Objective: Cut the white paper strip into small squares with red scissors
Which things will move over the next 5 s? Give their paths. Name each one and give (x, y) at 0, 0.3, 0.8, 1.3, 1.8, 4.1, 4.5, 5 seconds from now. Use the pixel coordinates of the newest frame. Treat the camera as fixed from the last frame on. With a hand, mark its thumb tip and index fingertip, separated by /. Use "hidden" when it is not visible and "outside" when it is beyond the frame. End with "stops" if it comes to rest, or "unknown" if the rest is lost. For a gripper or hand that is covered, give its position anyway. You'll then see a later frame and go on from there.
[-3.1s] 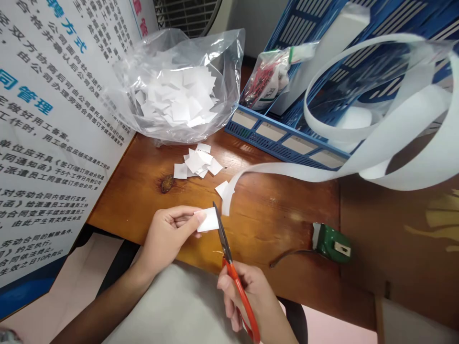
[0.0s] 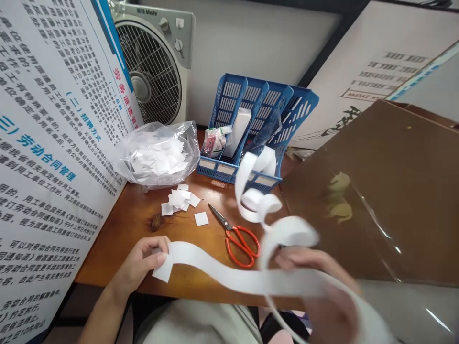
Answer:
red-handled scissors: (231, 232) (231, 232) (231, 232) (231, 232) (231, 232) hidden (204, 268) (204, 269)
long white paper strip: (280, 248) (251, 263) (242, 195) (247, 204) (246, 203) (238, 197) stops
white paper template square: (163, 269) (166, 250) (187, 257) (197, 255) (200, 250) (196, 252) stops
left hand: (167, 254)/(161, 263) (170, 238)/(163, 249) (188, 249)/(185, 257) (194, 245)/(192, 254) (200, 245)/(197, 234) (189, 248)/(192, 250) stops

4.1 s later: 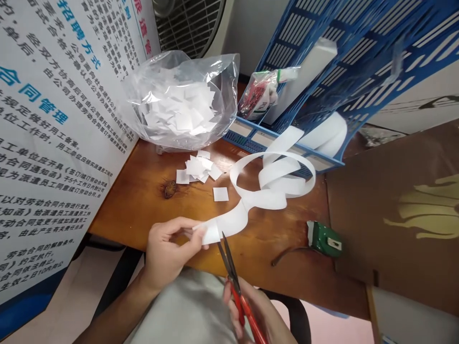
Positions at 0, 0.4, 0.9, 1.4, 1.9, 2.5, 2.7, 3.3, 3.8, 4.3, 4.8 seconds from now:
red-handled scissors: hidden (229, 269) (228, 268) (230, 267) (230, 264) (228, 266) (227, 267) (229, 256) (246, 251) (251, 250) (259, 253)
white paper template square: (210, 231) (212, 233) (213, 234) (214, 234) (213, 232) (212, 232) (211, 231) (202, 218) (192, 163) (191, 184) (190, 211)
small white paper square: hidden hidden hidden hidden hidden hidden hidden (203, 217) (196, 166) (195, 162) (184, 177)
left hand: (205, 228)/(208, 231) (204, 231)/(209, 232) (205, 231)/(209, 233) (205, 230)/(209, 233) (205, 228)/(209, 232) (204, 228)/(207, 231) (205, 227)/(208, 232) (199, 213)/(203, 217) (193, 162)/(195, 163) (189, 155)/(192, 154) (180, 176)/(180, 176)

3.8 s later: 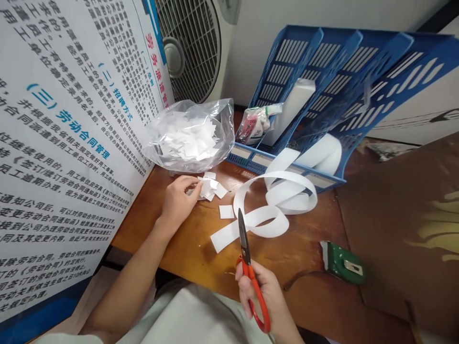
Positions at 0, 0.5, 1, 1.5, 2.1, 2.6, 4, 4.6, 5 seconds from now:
red-handled scissors: (247, 262) (250, 261) (256, 262) (257, 261) (263, 260) (285, 251) (276, 257) (272, 271) (256, 281)
white paper template square: (200, 183) (199, 201) (198, 225) (202, 242) (219, 240) (234, 237) (232, 244) (216, 236) (205, 246)
small white paper square: (204, 185) (203, 181) (192, 195) (196, 210) stops
left hand: (200, 182)/(203, 182) (197, 177)/(200, 176) (189, 194)/(189, 194) (199, 234)/(199, 242) (220, 232)/(217, 238) (229, 231)/(225, 240) (236, 240)/(241, 241) (219, 231)/(221, 232) (206, 238)/(209, 238)
right hand: (236, 270)/(239, 283) (240, 266)/(239, 278) (251, 273)/(245, 279) (250, 270)/(245, 278) (242, 260)/(247, 273) (250, 234)/(259, 252) (240, 242)/(256, 259) (246, 273)/(256, 271) unknown

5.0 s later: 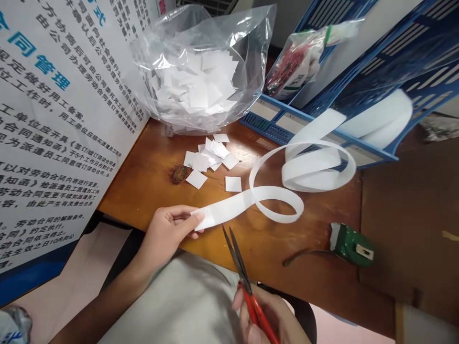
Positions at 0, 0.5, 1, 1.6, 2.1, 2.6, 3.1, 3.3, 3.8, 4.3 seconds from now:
red-handled scissors: (259, 259) (234, 270) (234, 266) (233, 268) (238, 255) (266, 244) (279, 245) (298, 253) (285, 238) (297, 241)
long white paper strip: (305, 170) (310, 169) (310, 169) (307, 167) (313, 169) (313, 169) (313, 169) (313, 169) (321, 169) (327, 174)
white paper template square: (204, 219) (210, 227) (212, 225) (210, 224) (208, 207) (203, 145) (240, 213) (260, 255) (242, 225) (242, 222)
small white paper square: hidden hidden hidden hidden (210, 206) (208, 149) (221, 142) (221, 142) hidden hidden
left hand: (206, 212)/(209, 212) (211, 220)/(215, 218) (214, 221)/(217, 219) (213, 218)/(216, 217) (210, 201)/(207, 199) (201, 141)/(204, 141) (236, 205)/(239, 210) (258, 248)/(266, 253) (246, 221)/(243, 226) (244, 220)/(240, 224)

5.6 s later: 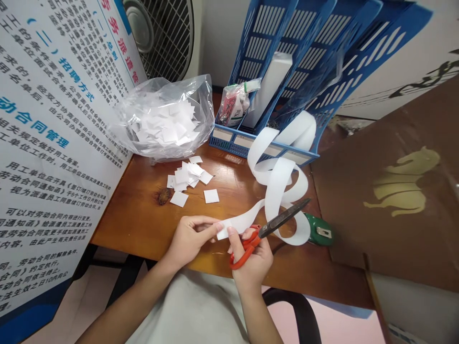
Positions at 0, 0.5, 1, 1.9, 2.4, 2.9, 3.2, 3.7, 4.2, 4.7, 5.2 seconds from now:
red-handled scissors: (259, 235) (266, 251) (241, 278) (235, 268) (235, 268) (236, 269) (235, 271) (234, 269) (232, 266) (259, 247) (259, 244)
white paper template square: (223, 230) (215, 224) (214, 234) (214, 233) (214, 232) (215, 234) (214, 234) (211, 231) (204, 228) (178, 182) (176, 168)
small white paper square: hidden hidden hidden hidden hidden hidden hidden hidden (206, 227) (180, 179) (184, 173)
left hand: (224, 225)/(225, 226) (216, 218)/(217, 221) (215, 227)/(215, 231) (213, 228)/(215, 231) (212, 228)/(214, 230) (214, 229)/(215, 231) (214, 228)/(215, 230) (212, 225)/(213, 228) (206, 221)/(207, 225) (184, 177)/(185, 178) (180, 168)/(180, 166)
right hand: (230, 227)/(244, 241) (244, 257)/(249, 258) (237, 295)/(232, 291) (232, 289)/(225, 286) (231, 289)/(225, 289) (230, 285)/(225, 291) (226, 282)/(228, 297) (221, 280)/(231, 296) (218, 277)/(232, 292) (239, 244)/(243, 253) (243, 240)/(244, 250)

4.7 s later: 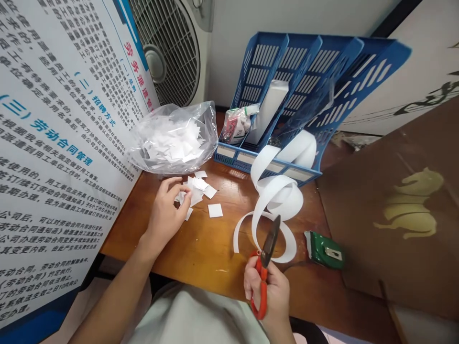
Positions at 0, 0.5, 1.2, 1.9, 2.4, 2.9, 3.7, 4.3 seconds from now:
red-handled scissors: (263, 265) (264, 261) (295, 269) (272, 248) (267, 250) (263, 248) (263, 251) (243, 285)
white paper template square: (184, 196) (183, 182) (250, 258) (226, 245) (231, 240) (232, 239) (224, 234) (218, 242)
left hand: (189, 192)/(190, 192) (186, 183)/(187, 181) (244, 251)/(246, 256) (223, 240)/(220, 246) (231, 237)/(227, 233) (234, 238)/(230, 238) (225, 229)/(229, 234) (217, 237)/(222, 244)
right hand: (243, 260)/(247, 271) (246, 256)/(248, 267) (276, 260)/(270, 270) (241, 237)/(252, 252) (238, 239)/(252, 255) (237, 238)/(250, 251) (242, 248)/(249, 257) (238, 308)/(232, 310)

